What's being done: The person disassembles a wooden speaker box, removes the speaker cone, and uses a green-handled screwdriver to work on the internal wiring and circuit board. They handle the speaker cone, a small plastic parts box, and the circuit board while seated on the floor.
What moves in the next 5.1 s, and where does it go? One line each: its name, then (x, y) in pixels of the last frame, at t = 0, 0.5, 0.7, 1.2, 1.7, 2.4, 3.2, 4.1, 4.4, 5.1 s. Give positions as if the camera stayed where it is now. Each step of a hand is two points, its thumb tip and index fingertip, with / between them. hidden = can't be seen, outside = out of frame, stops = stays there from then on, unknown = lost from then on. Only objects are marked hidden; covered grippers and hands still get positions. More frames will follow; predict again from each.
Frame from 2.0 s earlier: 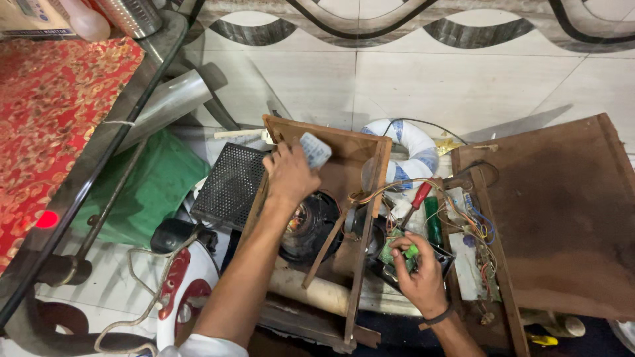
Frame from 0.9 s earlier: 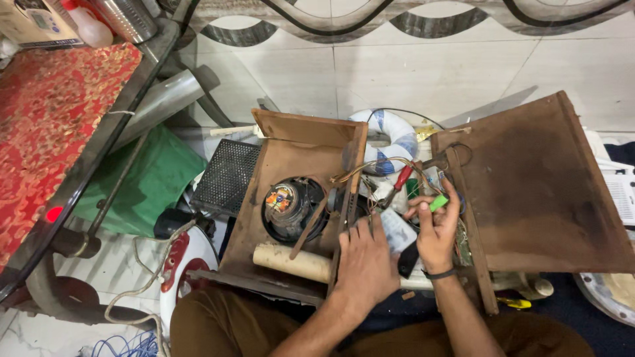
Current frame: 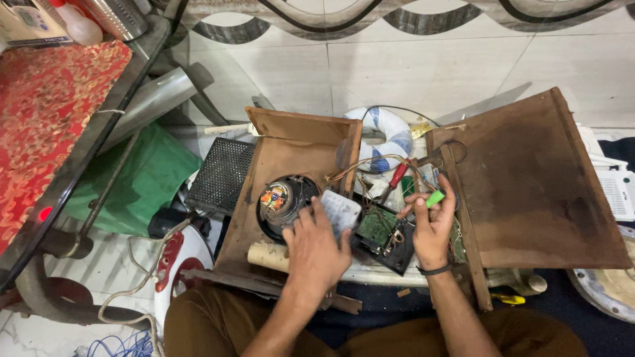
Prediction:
small clear plastic parts box: (337, 216) (312, 244) (313, 245) (312, 257) (312, 258) (306, 263) stops
green-handled screwdriver: (432, 200) (423, 201) (420, 203) (418, 203) (417, 202) (417, 203) (419, 203) (414, 203) (418, 200) (391, 213)
left hand: (347, 232)/(310, 198) (323, 252)/(285, 228) (326, 252)/(290, 224) (322, 272)/(291, 238) (338, 263)/(298, 218) (374, 251)/(356, 214) (387, 258)/(375, 221) (377, 249)/(364, 229) (377, 245)/(369, 233) (374, 247)/(362, 227)
right hand: (418, 199)/(438, 176) (410, 201)/(428, 178) (407, 202)/(426, 178) (405, 202)/(422, 178) (404, 203)/(420, 179) (405, 203)/(421, 179) (406, 201)/(413, 187) (400, 204)/(407, 187) (405, 201)/(414, 185) (378, 215)/(385, 198)

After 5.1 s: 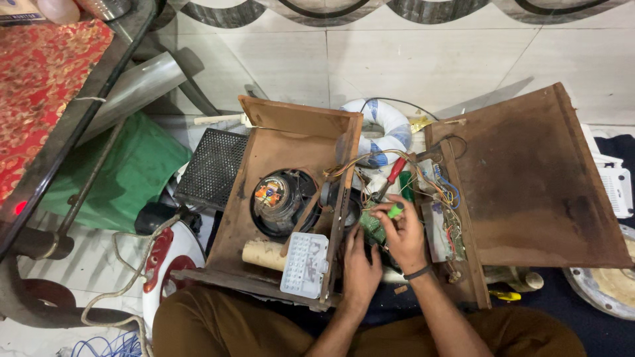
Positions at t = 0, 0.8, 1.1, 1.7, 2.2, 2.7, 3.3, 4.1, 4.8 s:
green-handled screwdriver: (393, 212) (388, 214) (387, 215) (386, 214) (389, 213) (388, 213) (382, 216) (377, 217) (377, 219)
left hand: (375, 246)/(362, 225) (377, 249)/(366, 223) (374, 239)/(373, 223) (371, 234)/(373, 225) (369, 236)/(366, 220) (370, 240)/(365, 218) (360, 236)/(365, 218) (370, 232)/(371, 224) (371, 231)/(371, 226)
right hand: (380, 214)/(388, 196) (376, 218)/(382, 199) (376, 219)/(379, 199) (378, 217)/(378, 196) (380, 216)/(386, 197) (379, 217)/(385, 200) (372, 221)/(378, 196) (371, 223)/(374, 207) (371, 225)/(373, 208)

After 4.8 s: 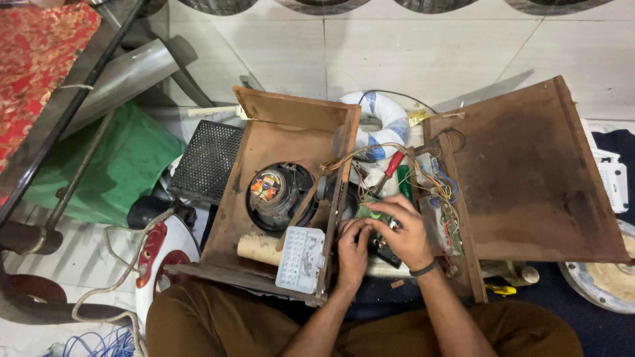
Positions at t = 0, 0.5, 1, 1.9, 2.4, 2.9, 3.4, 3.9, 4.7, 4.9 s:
green-handled screwdriver: (375, 214) (375, 214) (376, 213) (379, 207) (387, 199) (395, 197) (414, 190) (439, 186) (372, 214) (348, 220)
left hand: (368, 227)/(369, 221) (369, 228)/(369, 222) (369, 226)/(370, 220) (369, 224)/(370, 217) (359, 231)/(367, 214) (359, 230)/(365, 215) (372, 227)/(367, 217) (374, 236)/(369, 226) (359, 250)/(361, 239) (340, 251)/(345, 238)
right hand: (369, 221)/(371, 203) (371, 221)/(374, 203) (372, 219)/(374, 199) (372, 216)/(375, 190) (385, 206)/(392, 178) (388, 205)/(398, 177) (405, 196)/(421, 171) (429, 190)/(452, 167) (372, 222)/(373, 196) (353, 228)/(344, 209)

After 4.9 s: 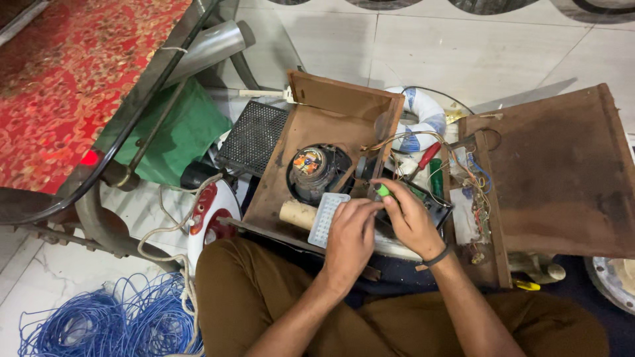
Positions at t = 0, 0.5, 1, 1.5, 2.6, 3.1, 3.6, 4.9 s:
small clear plastic parts box: (327, 221) (326, 223) (318, 219) (317, 217) stops
green-handled screwdriver: (382, 191) (360, 206) (355, 209) (356, 205) (389, 197) (448, 185) (467, 182) (441, 184)
green circuit board on black panel: (419, 207) (419, 207) (419, 207) (419, 207) (419, 207) (419, 207) (412, 200) (416, 221)
left hand: (373, 215)/(379, 203) (343, 205)/(349, 192) (334, 219)/(336, 209) (335, 253)/(340, 243) (375, 220)/(380, 210) (435, 249)/(440, 236) (425, 257)/(419, 243) (403, 230)/(409, 204)
right hand: (386, 198)/(379, 182) (353, 214)/(352, 199) (350, 214)/(345, 199) (348, 211)/(352, 204) (379, 199)/(375, 184) (436, 182)/(435, 176) (453, 172)/(445, 171) (428, 193)/(437, 187)

